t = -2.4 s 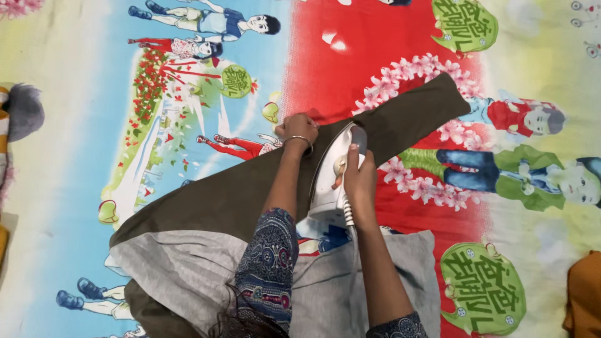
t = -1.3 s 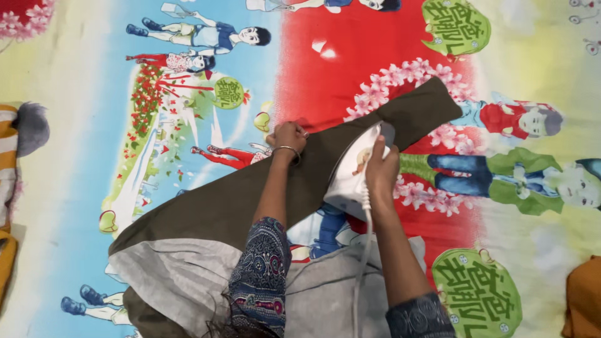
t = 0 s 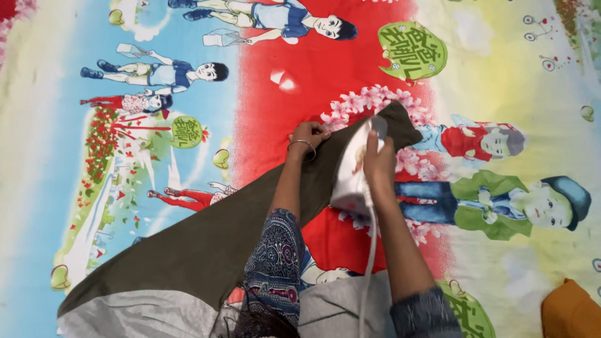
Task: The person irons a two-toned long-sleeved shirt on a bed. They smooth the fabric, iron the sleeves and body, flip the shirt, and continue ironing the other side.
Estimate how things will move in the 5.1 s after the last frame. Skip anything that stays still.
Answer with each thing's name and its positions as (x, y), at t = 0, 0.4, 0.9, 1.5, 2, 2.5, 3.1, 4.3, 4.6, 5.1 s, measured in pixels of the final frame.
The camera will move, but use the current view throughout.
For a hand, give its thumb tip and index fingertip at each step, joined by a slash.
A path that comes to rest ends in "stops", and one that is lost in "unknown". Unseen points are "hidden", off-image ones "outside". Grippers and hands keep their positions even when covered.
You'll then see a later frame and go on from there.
white electric iron: (359, 165) (377, 146) (382, 173) (392, 166) (386, 142) (370, 206) (291, 213) (324, 179) (343, 169) (368, 153)
grey shirt with olive sleeves: (221, 291) (212, 288) (198, 267) (212, 246) (270, 320) (270, 320) (250, 317) (253, 321) (254, 315) (258, 318)
left hand: (329, 136)/(322, 134) (327, 137)/(323, 135) (380, 117)/(368, 119) (386, 108)/(383, 106) (330, 145)/(330, 135) (266, 249)/(262, 241) (251, 177)/(245, 178) (284, 175)/(274, 155) (278, 177)/(268, 166) (276, 177)/(267, 172)
right hand: (373, 130)/(371, 138) (400, 107)/(396, 117) (400, 141)/(392, 150) (401, 141)/(391, 151) (402, 102)/(401, 111) (381, 156)/(380, 167) (320, 175)/(322, 179) (358, 143)/(360, 151) (379, 132)/(376, 140) (401, 114)/(396, 121)

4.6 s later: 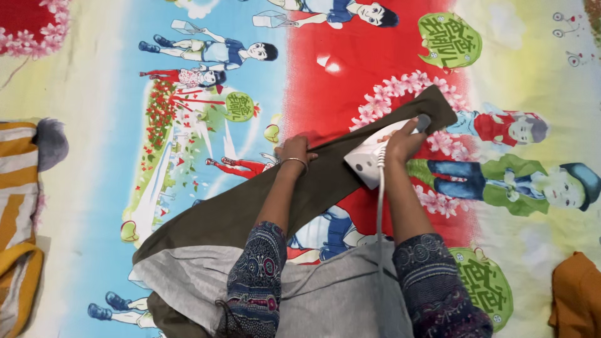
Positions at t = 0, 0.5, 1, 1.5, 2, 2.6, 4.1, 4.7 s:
white electric iron: (383, 150) (406, 137) (422, 127) (457, 165) (395, 201) (546, 255) (560, 298) hidden
grey shirt with olive sleeves: (291, 282) (294, 285) (294, 290) (305, 270) (305, 270) (307, 302) (335, 301) (297, 270)
left hand: (315, 158)/(305, 147) (312, 158)/(303, 152) (309, 163)/(298, 156) (339, 188)/(338, 172) (339, 195)/(340, 191) (343, 249)/(348, 236) (209, 288)/(198, 275) (208, 291)/(212, 287)
right hand: (416, 117)/(411, 125) (438, 101)/(430, 107) (451, 91)/(439, 106) (452, 145)/(458, 143) (386, 173)/(394, 168) (521, 264)/(526, 240) (356, 252)/(356, 236) (202, 220)/(181, 198)

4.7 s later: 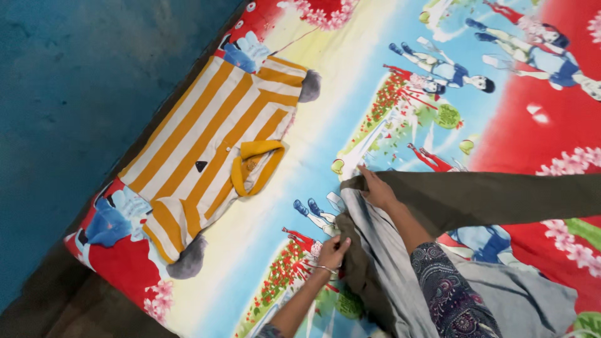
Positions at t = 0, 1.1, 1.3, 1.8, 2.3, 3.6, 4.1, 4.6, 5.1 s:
grey shirt with olive sleeves: (423, 263) (517, 198) (503, 206) (497, 207) (504, 201) (490, 193) (482, 186) (489, 193) (493, 223)
left hand: (350, 241)/(349, 241) (460, 154)/(455, 148) (463, 151)/(458, 144) (423, 210)/(408, 207) (351, 171)/(332, 152) (279, 201)/(274, 198) (260, 219)/(252, 213) (220, 238)/(209, 232) (306, 201)/(304, 192)
right hand: (367, 190)/(362, 168) outside (483, 135)/(479, 122) (487, 131)/(483, 134) (439, 148)/(444, 136) (361, 185)/(358, 180) (367, 210)/(365, 207) (365, 216)/(362, 210) (409, 245)/(409, 223)

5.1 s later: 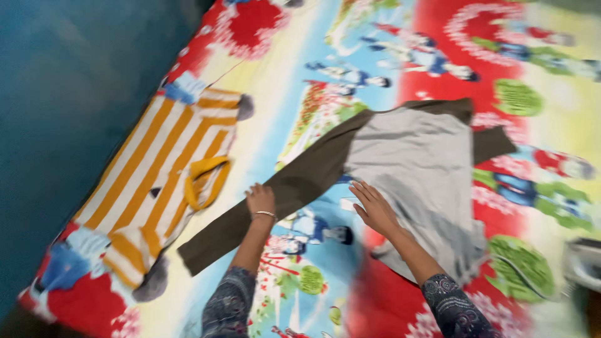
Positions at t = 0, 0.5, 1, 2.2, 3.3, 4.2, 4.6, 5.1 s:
white electric iron: (584, 261) (584, 261) (584, 261) (444, 215) (342, 167) (345, 150) (348, 143) (335, 141)
grey shirt with olive sleeves: (418, 174) (408, 189) (408, 189) (408, 189) (415, 168) (419, 172) (424, 179) (412, 165)
left hand: (267, 194)/(264, 186) (413, 223)/(414, 213) (518, 270)/(523, 258) (454, 224)/(446, 222) (343, 133)/(335, 129) (360, 121)/(352, 120) (359, 115)/(358, 114) (309, 160)/(301, 156)
right hand: (356, 206)/(351, 187) (482, 251)/(494, 232) (573, 293)/outside (459, 211)/(447, 200) (347, 156)/(343, 156) (348, 139)/(344, 141) (352, 128)/(348, 132) (340, 122)/(336, 127)

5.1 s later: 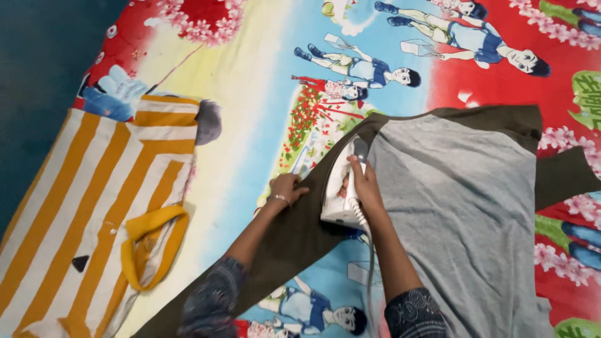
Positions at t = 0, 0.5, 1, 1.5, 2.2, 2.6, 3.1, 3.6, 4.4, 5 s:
white electric iron: (345, 183) (327, 248) (324, 222) (305, 226) (313, 267) (319, 240) (311, 231) (284, 256) (231, 286) (213, 302)
grey shirt with olive sleeves: (446, 202) (440, 209) (442, 215) (447, 228) (453, 214) (449, 213) (452, 217) (446, 237) (392, 275) (395, 268)
left hand: (308, 190)/(298, 184) (304, 186)/(297, 180) (287, 218)/(276, 204) (270, 222)/(260, 216) (323, 183)/(305, 171) (312, 173)/(303, 171) (292, 202)/(279, 198) (243, 258)/(230, 246) (137, 329)/(116, 317) (197, 313)/(177, 291)
right hand: (353, 157)/(346, 159) (329, 231)/(324, 229) (327, 203)/(319, 205) (306, 198)/(301, 201) (320, 240)/(316, 242) (324, 218)/(319, 224) (313, 205)/(308, 212) (281, 225)/(280, 234) (221, 253)/(225, 260) (197, 270)/(205, 277)

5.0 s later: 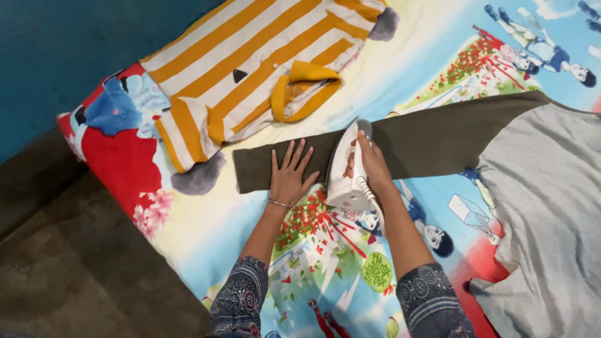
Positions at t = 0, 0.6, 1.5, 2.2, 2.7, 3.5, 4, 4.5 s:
white electric iron: (351, 166) (346, 168) (312, 182) (275, 185) (250, 186) (244, 220) (346, 185) (363, 165)
grey shirt with olive sleeves: (549, 202) (549, 202) (513, 196) (513, 189) (508, 186) (527, 201) (568, 220) (568, 220)
left hand: (317, 173)/(312, 148) (314, 176)/(304, 145) (254, 153)/(246, 153) (258, 154)/(248, 154) (248, 150)/(250, 152) (245, 150)/(248, 153) (303, 162)/(313, 144) (334, 165)/(338, 144)
right hand: (361, 133)/(351, 146) (355, 133)/(345, 147) (323, 151)/(314, 164) (281, 154)/(276, 169) (252, 154)/(249, 171) (244, 190)/(242, 208) (360, 158)/(350, 173) (379, 135)/(369, 150)

